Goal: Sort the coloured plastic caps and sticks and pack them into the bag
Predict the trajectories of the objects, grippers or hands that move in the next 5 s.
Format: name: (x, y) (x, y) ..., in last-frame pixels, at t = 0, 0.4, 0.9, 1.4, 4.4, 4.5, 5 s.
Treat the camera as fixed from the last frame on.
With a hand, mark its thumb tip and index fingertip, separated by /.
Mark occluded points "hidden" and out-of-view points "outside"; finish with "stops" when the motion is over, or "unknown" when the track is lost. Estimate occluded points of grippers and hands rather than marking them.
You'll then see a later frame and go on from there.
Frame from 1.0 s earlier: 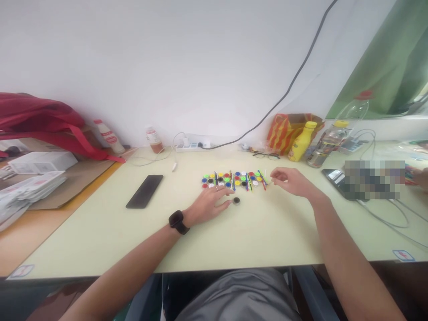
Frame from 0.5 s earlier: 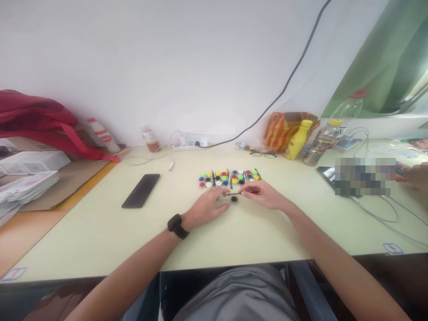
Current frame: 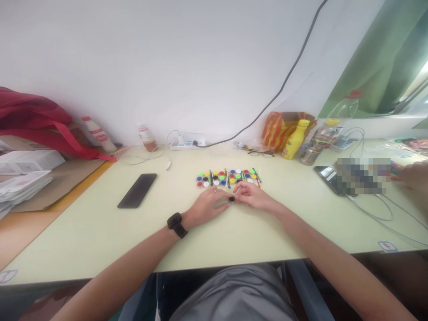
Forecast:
black plastic stick: (232, 195) (227, 199) (224, 201) (225, 199) stops
left hand: (229, 204)/(235, 198) (232, 203)/(234, 199) (227, 204)/(230, 199) (227, 204)/(228, 203) (191, 127)/(196, 144) (203, 152)/(204, 164) (222, 195)/(224, 193)
right hand: (233, 198)/(235, 195) (232, 199)/(234, 195) (229, 200)/(231, 196) (231, 197)/(232, 198) (237, 194)/(232, 192) (235, 197)/(229, 195) (231, 198)/(226, 196)

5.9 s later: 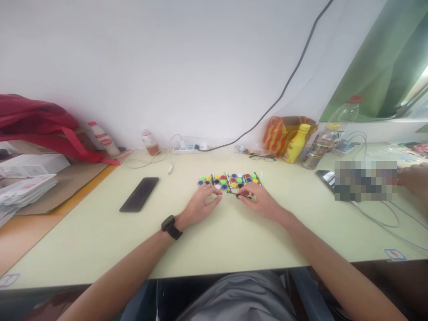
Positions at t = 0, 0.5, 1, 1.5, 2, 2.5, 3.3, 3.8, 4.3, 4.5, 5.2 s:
black plastic cap: (239, 195) (278, 176) (278, 180) stops
black plastic stick: (239, 195) (278, 175) (279, 179) stops
white plastic cap: (252, 185) (252, 185) (251, 186) (235, 197) (231, 207) (229, 207) (228, 208) (224, 200) (226, 201) stops
white plastic stick: (261, 177) (261, 177) (261, 177) (261, 177) (261, 177) (261, 177) (264, 173) (234, 194) (229, 201) (228, 202) (225, 206)
left hand: (221, 197)/(222, 197) (221, 198)/(222, 199) (220, 198)/(222, 200) (224, 204)/(225, 197) (228, 212)/(233, 206) (229, 212)/(233, 207) (230, 212)/(229, 208) (229, 205)/(229, 200) (230, 206)/(233, 200) (230, 206)/(232, 202) (228, 206)/(230, 204)
right hand: (242, 197)/(240, 197) (281, 178)/(279, 178) (254, 185)/(251, 185) (239, 198)/(239, 199) (266, 178)/(261, 177) (264, 179)/(261, 181) (267, 174)/(265, 175) (240, 194)/(237, 196) (231, 203)/(229, 201) (231, 204)/(233, 206) (237, 198)/(236, 196)

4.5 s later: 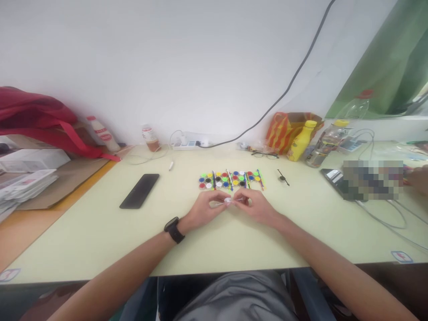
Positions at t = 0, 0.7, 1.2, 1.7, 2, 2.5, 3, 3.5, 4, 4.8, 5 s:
left hand: (231, 205)/(233, 200) (230, 204)/(232, 202) (227, 201)/(226, 194) (227, 197)/(228, 192) (229, 200)/(230, 194) stops
right hand: (233, 202)/(235, 204) (239, 196)/(238, 194) (242, 194)/(237, 202) (235, 201)/(237, 194) (234, 203)/(231, 192) (239, 197)/(237, 183) (234, 202)/(238, 198) (239, 197)/(235, 195) (234, 202)/(231, 190) (237, 200)/(242, 205) (235, 205)/(233, 187)

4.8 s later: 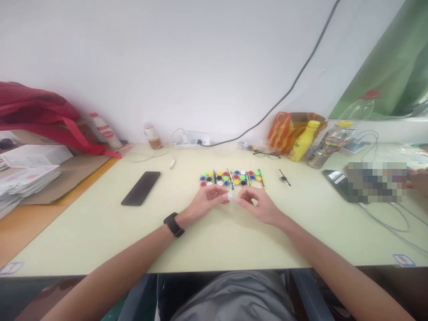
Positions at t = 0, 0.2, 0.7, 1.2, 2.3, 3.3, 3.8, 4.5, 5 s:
white plastic cap: (230, 196) (230, 197) (230, 195) (230, 197) (276, 175) hidden hidden (278, 180) (278, 180)
white plastic stick: (231, 199) (231, 200) (230, 197) (230, 200) (275, 174) hidden hidden (277, 178) (277, 178)
left hand: (228, 198)/(229, 194) (228, 199)/(230, 195) (228, 198)/(229, 194) (229, 198)/(231, 195) (229, 195)/(228, 200) (229, 196)/(228, 200) (227, 192)/(224, 195) (225, 189)/(227, 195) (218, 184)/(223, 190)
right hand: (238, 199)/(243, 204) (235, 204)/(234, 186) (239, 199)/(236, 196) (234, 203)/(234, 194) (279, 182)/(282, 184) (263, 179)/(259, 178) (260, 176)/(258, 177) (249, 198)/(251, 197) (268, 179)/(267, 180)

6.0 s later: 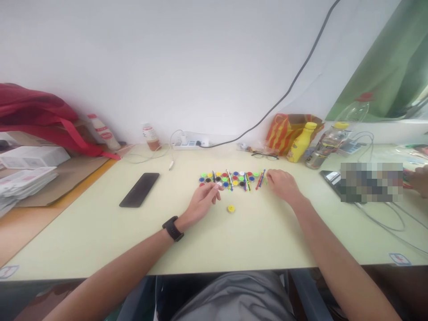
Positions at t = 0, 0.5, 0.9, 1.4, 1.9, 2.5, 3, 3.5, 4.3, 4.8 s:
yellow plastic cap: (231, 209) (231, 209) (231, 208) (228, 206) (227, 201) stops
yellow plastic stick: (266, 177) (270, 174) (260, 177) (246, 187) (227, 196) (223, 198) (223, 204) (229, 201) stops
left hand: (219, 186)/(223, 192) (219, 186)/(223, 192) (231, 210)/(233, 200) (231, 211)/(232, 206) (231, 209)/(232, 201) (231, 206)/(233, 197) (231, 206)/(232, 202) (231, 206)/(230, 203) (227, 202)/(226, 196) (228, 205)/(226, 198)
right hand: (270, 177)/(269, 181) (273, 173)/(267, 169) (262, 173)/(259, 175) (247, 187)/(242, 188) (237, 201)/(232, 192) (236, 199)/(235, 203) (235, 203)/(236, 204) (238, 197)/(236, 198) (240, 196)/(243, 209) (233, 206)/(235, 195)

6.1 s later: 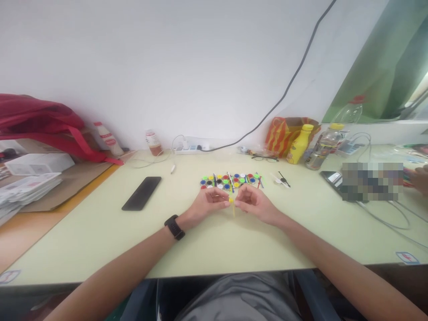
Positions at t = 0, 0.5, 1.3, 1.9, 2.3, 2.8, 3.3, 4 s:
yellow plastic cap: (231, 201) (231, 200) (231, 200) (240, 195) (267, 193) (276, 186) (272, 185) hidden
yellow plastic stick: (233, 207) (231, 200) (231, 202) (239, 196) (266, 193) (275, 186) (272, 185) hidden
right hand: (235, 205)/(241, 201) (236, 202)/(235, 186) (234, 204)/(235, 196) (242, 196)/(244, 199) (267, 193)/(271, 198) (283, 191)/(284, 194) (271, 185)/(271, 185) (262, 189)/(264, 190)

